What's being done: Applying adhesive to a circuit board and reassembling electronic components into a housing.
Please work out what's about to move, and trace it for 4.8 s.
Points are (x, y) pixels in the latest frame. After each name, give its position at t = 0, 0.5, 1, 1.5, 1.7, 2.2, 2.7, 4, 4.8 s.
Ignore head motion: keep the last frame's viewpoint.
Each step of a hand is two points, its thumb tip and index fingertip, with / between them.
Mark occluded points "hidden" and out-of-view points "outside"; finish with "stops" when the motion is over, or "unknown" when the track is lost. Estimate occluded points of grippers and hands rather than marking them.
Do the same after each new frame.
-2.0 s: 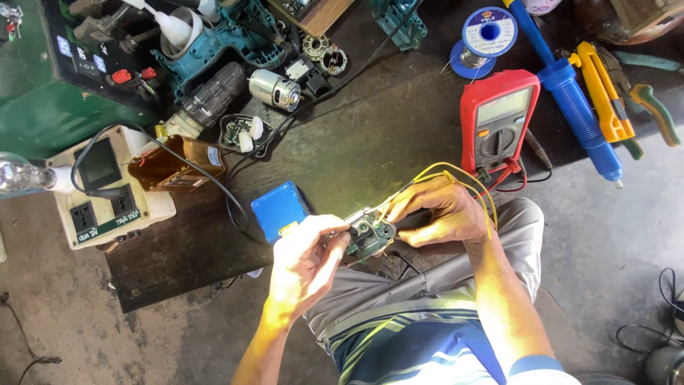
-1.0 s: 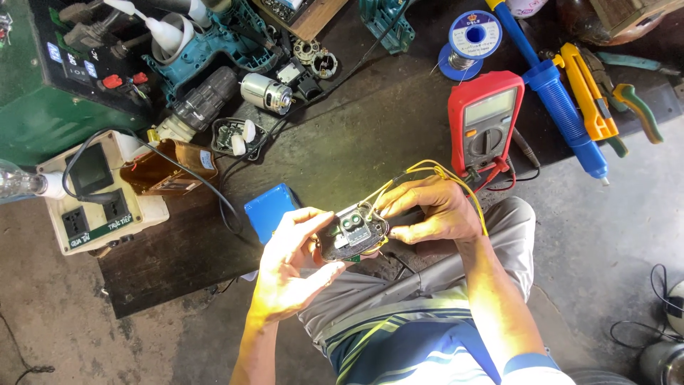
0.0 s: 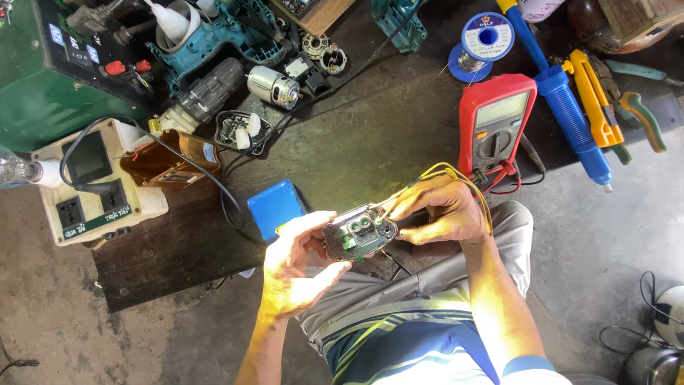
black plastic cover with yellow wires: (359, 233) (358, 232) (360, 231) (363, 232) (361, 231) (358, 220) (356, 219) (361, 202) (361, 205)
left hand: (348, 266)/(327, 218) (348, 265)/(328, 213) (345, 262)/(328, 217) (345, 270)/(327, 216) (347, 268)/(337, 231) (325, 235)/(336, 219) (319, 229)/(332, 225) (258, 243)/(255, 241) (197, 240)/(187, 234)
right hand: (398, 237)/(397, 219) (393, 237)/(398, 221) (394, 239)/(398, 220) (396, 239)/(397, 217) (397, 236)/(397, 214) (394, 215)/(394, 209) (390, 206)/(391, 210) (385, 202)/(383, 186) (388, 203)/(386, 186)

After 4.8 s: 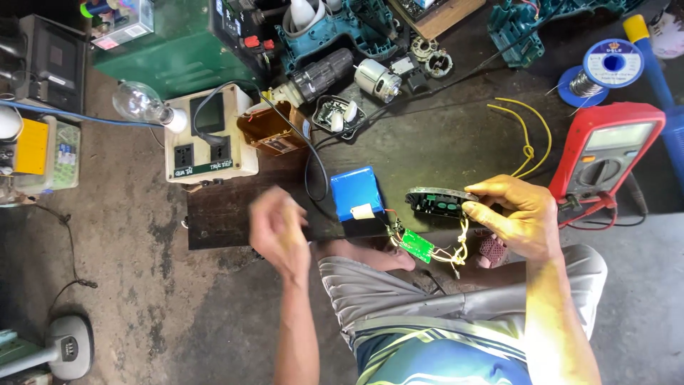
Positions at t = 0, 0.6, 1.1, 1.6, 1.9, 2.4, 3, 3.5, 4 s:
black plastic cover with yellow wires: (440, 202) (441, 202) (446, 199) (446, 193) (442, 188) stops
amber plastic housing with white panel: (274, 127) (269, 145) (262, 263) (336, 282) (367, 300) (421, 317) (417, 314) (413, 311) (409, 310)
left hand: (290, 198)/(283, 191) (297, 150)/(253, 149) (225, 280)/(236, 232) (304, 299)/(317, 254) (375, 344)/(348, 271) (429, 350)/(424, 308) (434, 351)/(409, 293) (432, 349)/(405, 284) (434, 342)/(402, 283)
right hand: (468, 206)/(471, 189) (468, 208)/(470, 193) (470, 202)/(474, 187) (478, 189)/(486, 178) (502, 260)/(503, 259) (442, 342)/(421, 279) (439, 333)/(419, 280) (434, 331)/(420, 277) (429, 329)/(417, 278)

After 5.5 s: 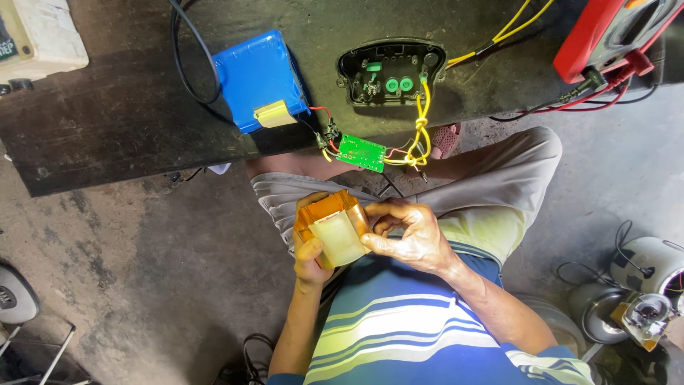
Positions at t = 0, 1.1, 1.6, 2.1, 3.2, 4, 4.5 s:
amber plastic housing with white panel: (335, 229) (352, 228) (357, 229) (353, 228) (359, 233) (361, 244) (364, 241)
left hand: (315, 241)/(317, 193) (336, 236)/(323, 193) (329, 227)/(333, 202) (318, 217)/(328, 194) (363, 273)/(329, 202) (370, 276)/(336, 218) (370, 274)/(336, 215)
right hand: (365, 241)/(366, 216) (363, 255)/(374, 188) (361, 225)/(372, 194) (370, 273)/(366, 184) (386, 278)/(372, 196) (388, 271)/(371, 211) (388, 269)/(369, 209)

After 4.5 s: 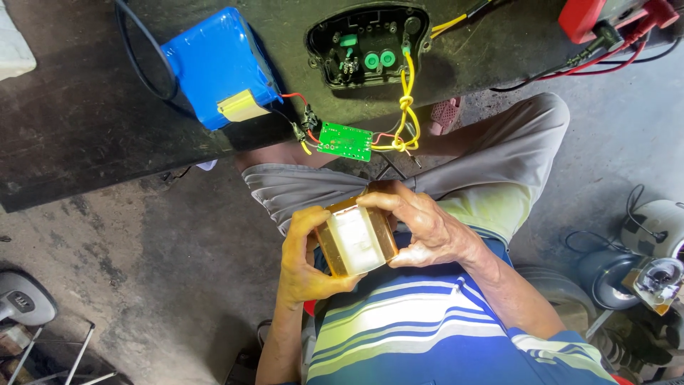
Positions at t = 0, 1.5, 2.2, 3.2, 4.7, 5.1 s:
amber plastic housing with white panel: (357, 237) (362, 225) (364, 226) (359, 223) (362, 233) (365, 235)
left hand: (367, 270)/(325, 211) (343, 256)/(322, 196) (337, 240)/(327, 199) (371, 262)/(317, 194) (368, 253)/(334, 210) (372, 253)/(350, 220)
right hand: (384, 266)/(360, 202) (383, 250)/(373, 186) (393, 231)/(375, 185) (391, 250)/(386, 177) (385, 251)/(373, 191) (381, 244)/(366, 201)

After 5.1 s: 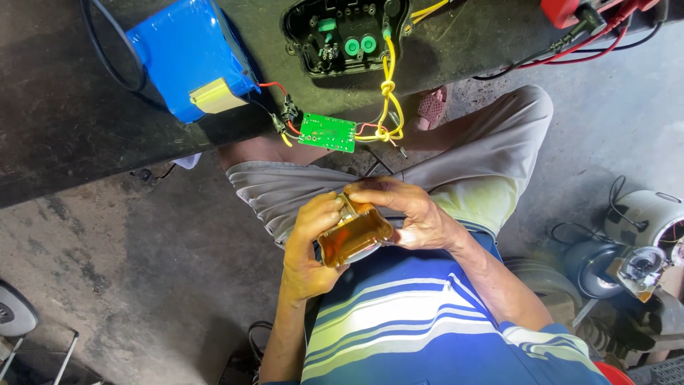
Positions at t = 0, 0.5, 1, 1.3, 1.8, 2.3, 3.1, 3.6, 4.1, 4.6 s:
amber plastic housing with white panel: (353, 231) (347, 227) (348, 228) (348, 229) (346, 226) (345, 227) (341, 231) (64, 161) (25, 117) (25, 117)
left hand: (360, 249)/(336, 215) (359, 248)/(331, 214) (361, 242)/(333, 210) (363, 244)/(339, 210) (361, 249)/(335, 218) (358, 240)/(330, 211) (346, 259)/(323, 225) (94, 186)/outside (65, 200)/outside (328, 159)/(303, 135)
right hand: (369, 239)/(353, 196) (368, 243)/(361, 191) (373, 238)/(363, 219) (378, 225)/(372, 227) (382, 224)/(374, 226) (382, 228)/(378, 222) (379, 239)/(377, 231) (423, 196)/(419, 184) (447, 57)/(460, 22) (391, 20)/outside

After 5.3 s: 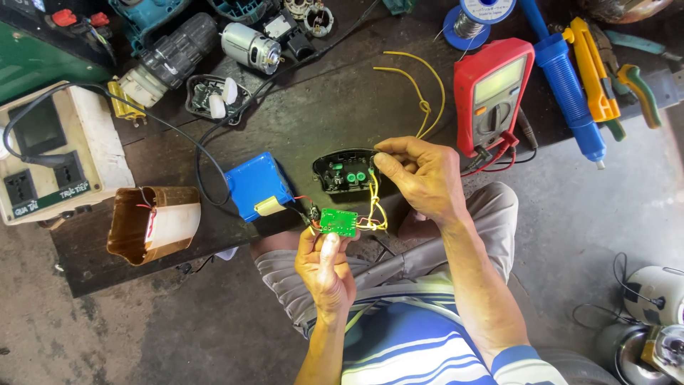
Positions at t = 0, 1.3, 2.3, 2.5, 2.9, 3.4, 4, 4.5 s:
black plastic cover with yellow wires: (346, 171) (352, 166) (349, 172) (347, 171) (333, 178) (330, 183) (324, 180) (327, 161)
small green circuit board: (339, 222) (344, 219) (351, 218) (349, 219) (346, 222) (343, 222) (338, 221) (338, 207)
left hand: (334, 235)/(324, 221) (333, 196)/(312, 150) (342, 191)/(322, 151) (339, 188)/(320, 148) (326, 191)/(308, 156) (320, 191)/(312, 162) (312, 189)/(303, 159) (320, 168)/(308, 138)
right hand: (378, 156)/(378, 150) (387, 149)/(379, 139) (383, 162)/(377, 140) (386, 159)/(379, 137) (378, 172)/(369, 162) (377, 161)/(369, 159) (372, 171)/(360, 168) (370, 169)/(363, 165)

